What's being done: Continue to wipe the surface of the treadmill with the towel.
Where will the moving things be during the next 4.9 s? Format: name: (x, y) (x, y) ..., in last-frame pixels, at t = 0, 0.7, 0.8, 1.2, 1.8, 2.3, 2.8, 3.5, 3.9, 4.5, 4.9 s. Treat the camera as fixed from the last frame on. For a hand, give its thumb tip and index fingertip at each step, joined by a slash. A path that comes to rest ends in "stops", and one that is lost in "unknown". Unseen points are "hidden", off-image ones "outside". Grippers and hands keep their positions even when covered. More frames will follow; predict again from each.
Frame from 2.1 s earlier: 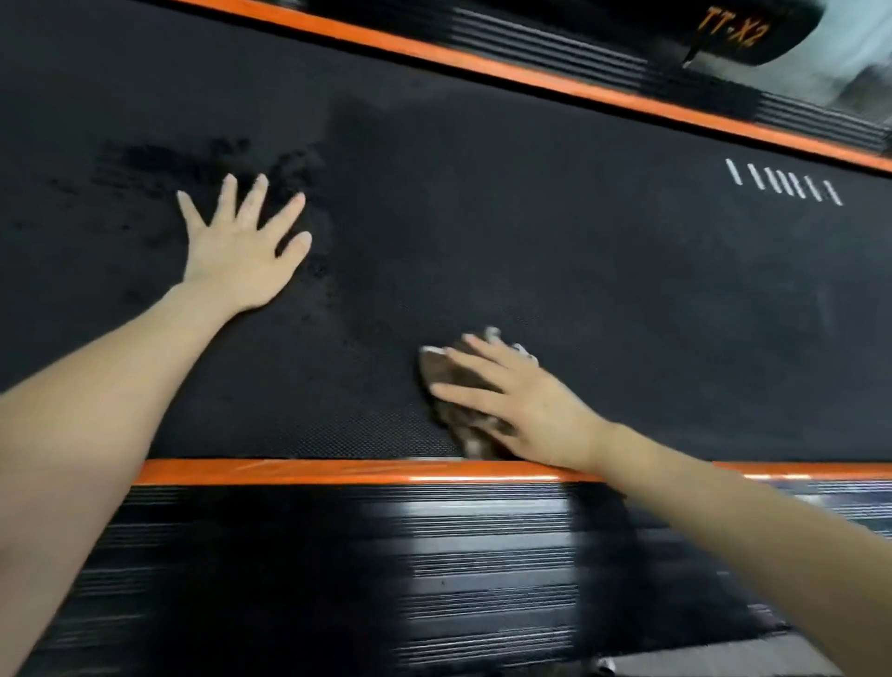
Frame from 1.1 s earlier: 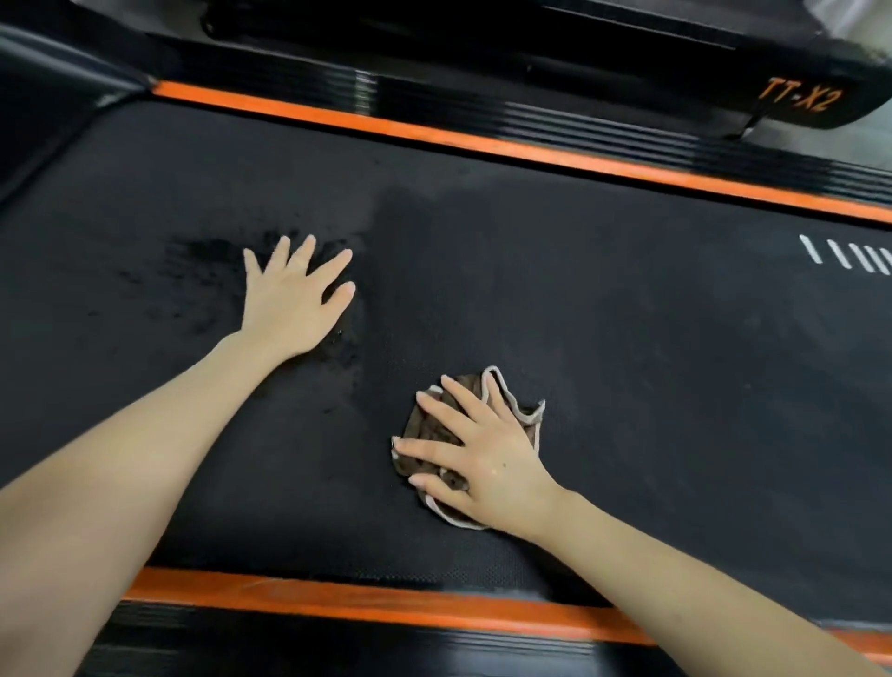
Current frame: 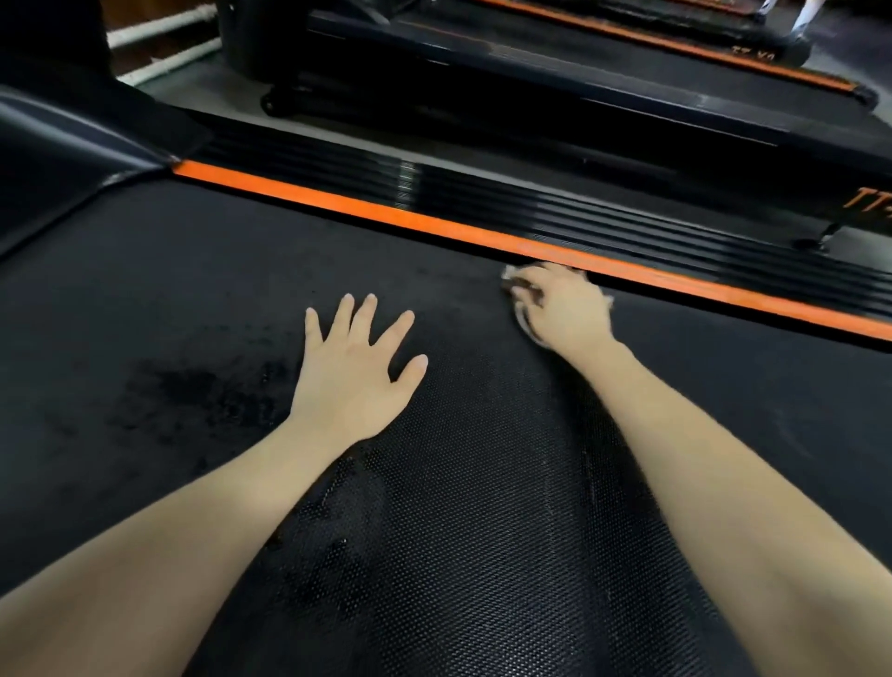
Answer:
brown towel with white trim: (544, 297) (531, 421) (528, 422) outside (410, 531) (379, 458) (313, 579) outside outside outside (65, 606)
left hand: (426, 355)/(409, 304) (408, 349)/(393, 308) (383, 364)/(370, 323) (168, 518)/(170, 444) (157, 555)/(157, 469) (153, 551)/(155, 465) (112, 560)/(111, 473) outside outside outside outside
right hand: (523, 284)/(515, 270) (480, 429)/(475, 419) (477, 419)/(472, 405) outside (336, 529)/(334, 498) (337, 468)/(314, 433) (270, 592)/(222, 580) outside outside outside (4, 650)/(17, 637)

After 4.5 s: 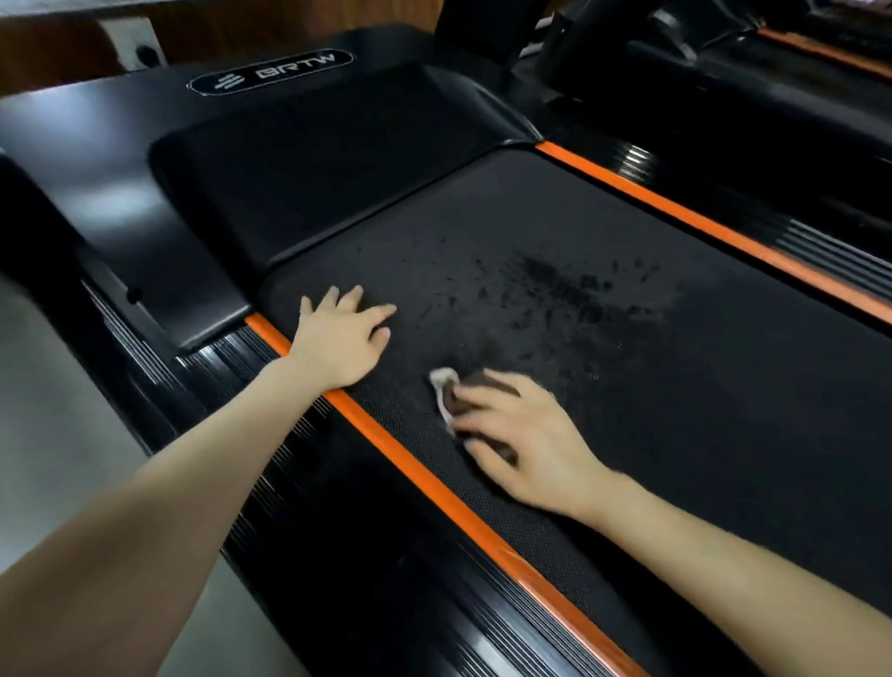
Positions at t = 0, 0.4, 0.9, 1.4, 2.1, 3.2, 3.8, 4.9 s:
brown towel with white trim: (478, 405) (496, 342) (512, 401) (568, 305) (588, 372) (638, 269) (611, 258) (648, 270)
left hand: (386, 323)/(392, 297) (431, 311)/(440, 283) (431, 310)/(440, 283) (433, 314)/(442, 285) (483, 300)/(489, 267) (513, 266)/(510, 242) (505, 280)/(496, 265) (505, 280)/(495, 267)
right hand: (470, 439)/(459, 429) (474, 346)/(467, 347) (496, 439)/(484, 383) (542, 298)/(533, 296) (587, 380)/(563, 370) (605, 260)/(612, 269) (581, 256)/(577, 261) (619, 272)/(629, 260)

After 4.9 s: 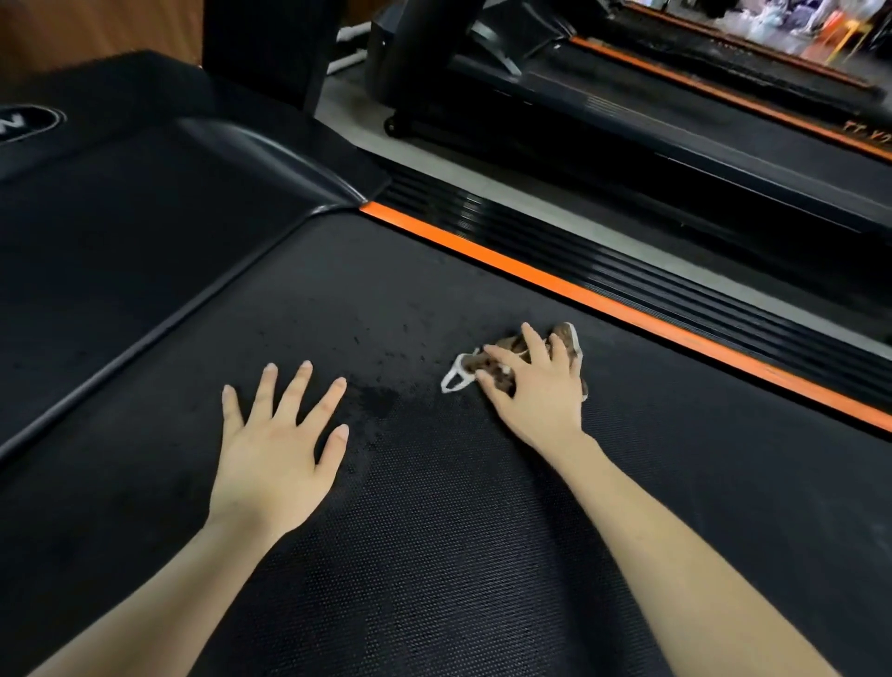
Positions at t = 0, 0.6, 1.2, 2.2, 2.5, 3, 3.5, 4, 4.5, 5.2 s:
brown towel with white trim: (513, 360) (497, 330) (547, 324) (413, 277) (406, 338) (376, 339) (374, 340) (356, 349) (307, 319) (212, 438)
left hand: (340, 430)/(330, 397) (341, 431)/(330, 399) (343, 420)/(329, 400) (341, 430)/(336, 392) (341, 429)/(334, 391) (340, 432)/(331, 397) (167, 451)/(174, 416) (150, 457)/(156, 421) (139, 448)/(161, 408) (119, 452)/(112, 384)
right hand: (481, 371)/(491, 346) (473, 321)/(523, 296) (537, 320)/(550, 319) (412, 281)/(409, 271) (404, 356)/(396, 335) (370, 362)/(362, 338) (373, 351)/(364, 337) (352, 358)/(349, 345) (295, 320)/(301, 279) (210, 462)/(188, 415)

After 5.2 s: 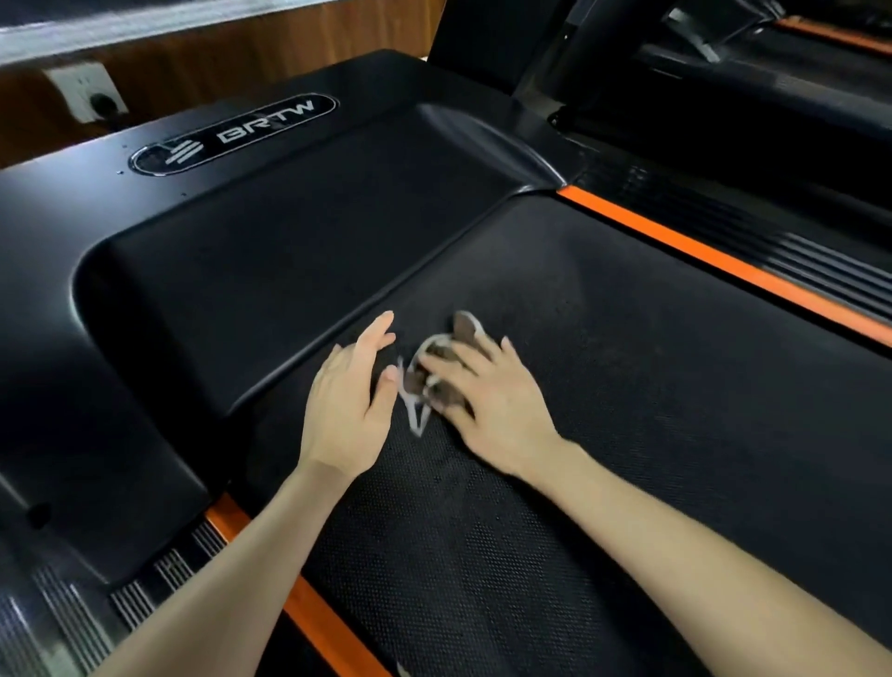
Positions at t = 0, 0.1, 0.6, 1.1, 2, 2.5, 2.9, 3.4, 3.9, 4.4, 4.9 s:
brown towel with white trim: (442, 373) (451, 363) (457, 300) (539, 216) (661, 375) (354, 437) (291, 403) (416, 625) outside outside outside
left hand: (387, 366)/(385, 311) (393, 370)/(396, 317) (426, 391)/(424, 359) (426, 391)/(425, 361) (421, 383)/(425, 348) (196, 382)/(210, 348) (216, 371)/(247, 346) (212, 417)/(258, 396) (377, 483)/(429, 469) (592, 545)/(626, 529) (548, 520)/(575, 523)
right hand: (441, 392)/(422, 350) (460, 373)/(437, 336) (455, 306)/(447, 279) (537, 219)/(532, 208) (652, 385)/(653, 354) (353, 451)/(337, 418) (269, 424)/(263, 378) outside/(381, 616) outside/(515, 662) outside/(659, 673) outside

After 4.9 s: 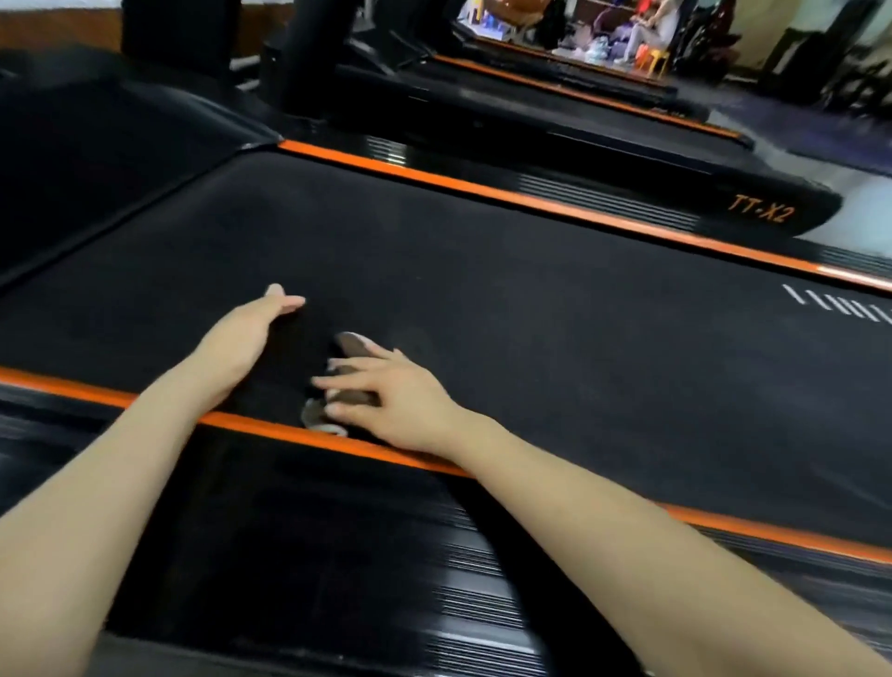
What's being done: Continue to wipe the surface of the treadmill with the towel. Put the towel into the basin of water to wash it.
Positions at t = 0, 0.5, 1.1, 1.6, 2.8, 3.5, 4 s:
brown towel with white trim: (341, 389) (771, 466) outside outside outside hidden hidden
left hand: (288, 287)/(317, 299) (488, 314)/(478, 334) (788, 377)/(746, 393) (885, 443)/(848, 407) outside unknown
right hand: (335, 404)/(319, 376) (775, 496)/(744, 462) outside/(868, 456) outside outside unknown

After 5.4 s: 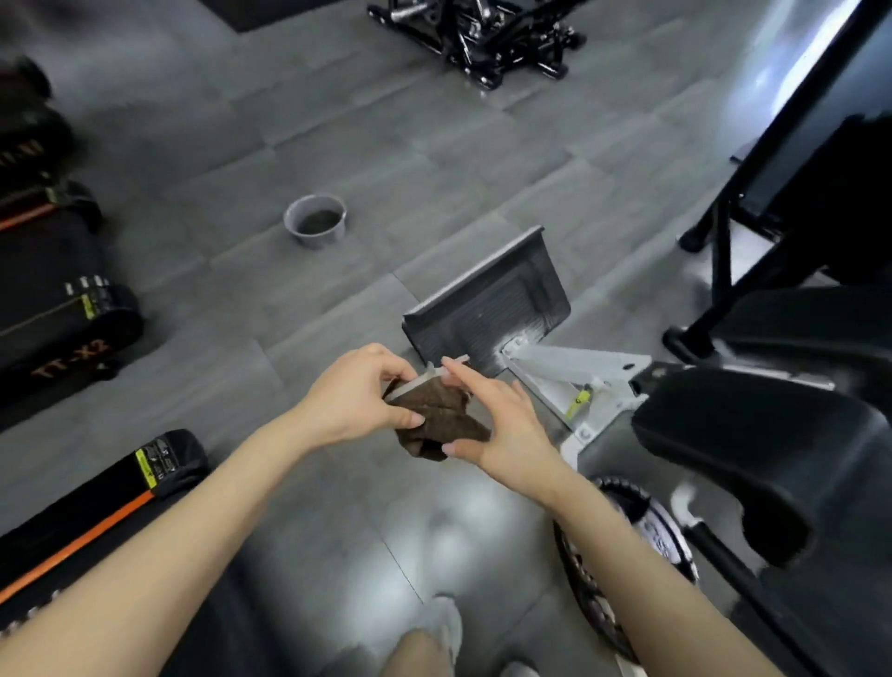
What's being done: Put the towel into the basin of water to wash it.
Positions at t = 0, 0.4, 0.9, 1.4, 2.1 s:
brown towel with white trim: (435, 415) (331, 211) (298, 114) (278, 116) (336, 182)
left hand: (427, 424)/(420, 391) (323, 203)/(312, 198) (293, 116)/(287, 112) (273, 122)/(273, 115) (327, 178)/(330, 176)
right hand: (443, 450)/(441, 362) (344, 208)/(338, 183) (306, 109)/(302, 95) (284, 122)/(279, 110) (346, 182)/(351, 188)

